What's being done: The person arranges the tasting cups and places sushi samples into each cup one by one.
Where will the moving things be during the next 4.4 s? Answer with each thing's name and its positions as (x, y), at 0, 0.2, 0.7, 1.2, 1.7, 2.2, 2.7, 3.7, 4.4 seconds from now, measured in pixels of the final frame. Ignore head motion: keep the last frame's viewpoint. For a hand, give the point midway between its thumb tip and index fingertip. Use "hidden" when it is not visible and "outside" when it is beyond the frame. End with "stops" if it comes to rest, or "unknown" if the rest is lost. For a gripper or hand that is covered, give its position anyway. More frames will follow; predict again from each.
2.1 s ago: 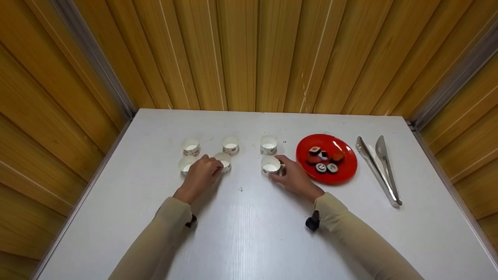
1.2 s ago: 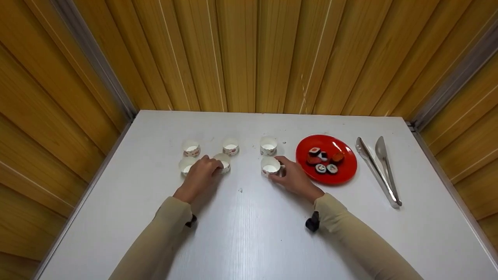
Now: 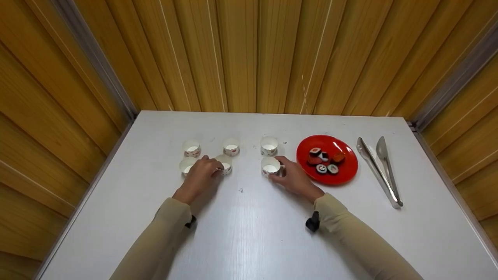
left hand: (225, 173) (228, 171) (233, 166) (232, 166) (227, 163) (224, 161) (205, 157) (192, 167) (193, 169)
right hand: (274, 171) (275, 170) (278, 167) (291, 162) (318, 155) (346, 153) (364, 157) (384, 165) (385, 168)

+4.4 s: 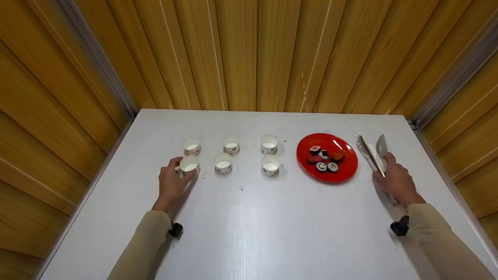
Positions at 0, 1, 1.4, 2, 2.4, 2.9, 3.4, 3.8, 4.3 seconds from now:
metal tongs: (381, 164) (383, 156) (380, 151) (368, 147) (358, 146) (348, 146) (341, 148) stops
right hand: (385, 166) (388, 162) (382, 154) (370, 150) (361, 152) (354, 152) (349, 154) stops

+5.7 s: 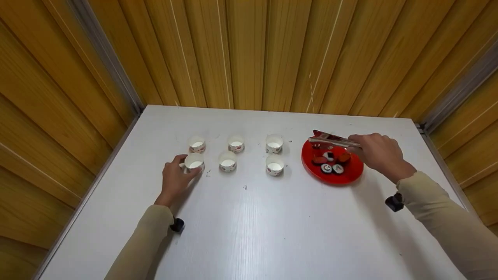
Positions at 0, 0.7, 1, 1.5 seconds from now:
metal tongs: (348, 143) (333, 138) (320, 137) (294, 137)
sushi roll with pink center: (317, 145) (302, 139) (289, 138) (265, 141)
right hand: (353, 150) (339, 143) (326, 142) (300, 143)

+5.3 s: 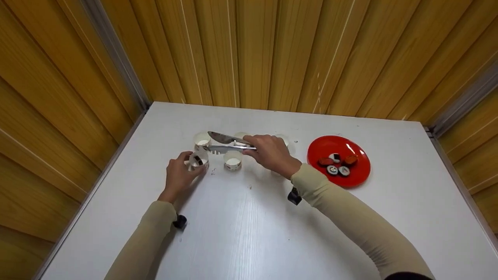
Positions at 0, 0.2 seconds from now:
right hand: (246, 151) (256, 148)

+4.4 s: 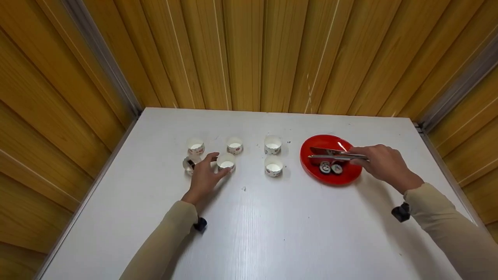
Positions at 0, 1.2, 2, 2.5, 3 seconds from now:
metal tongs: (347, 156) (346, 155) (347, 151) (344, 145) (333, 141)
red-topped nigiri sushi: (317, 160) (317, 159) (318, 155) (316, 151) (307, 146)
right hand: (355, 162) (355, 161) (356, 157) (353, 152) (343, 146)

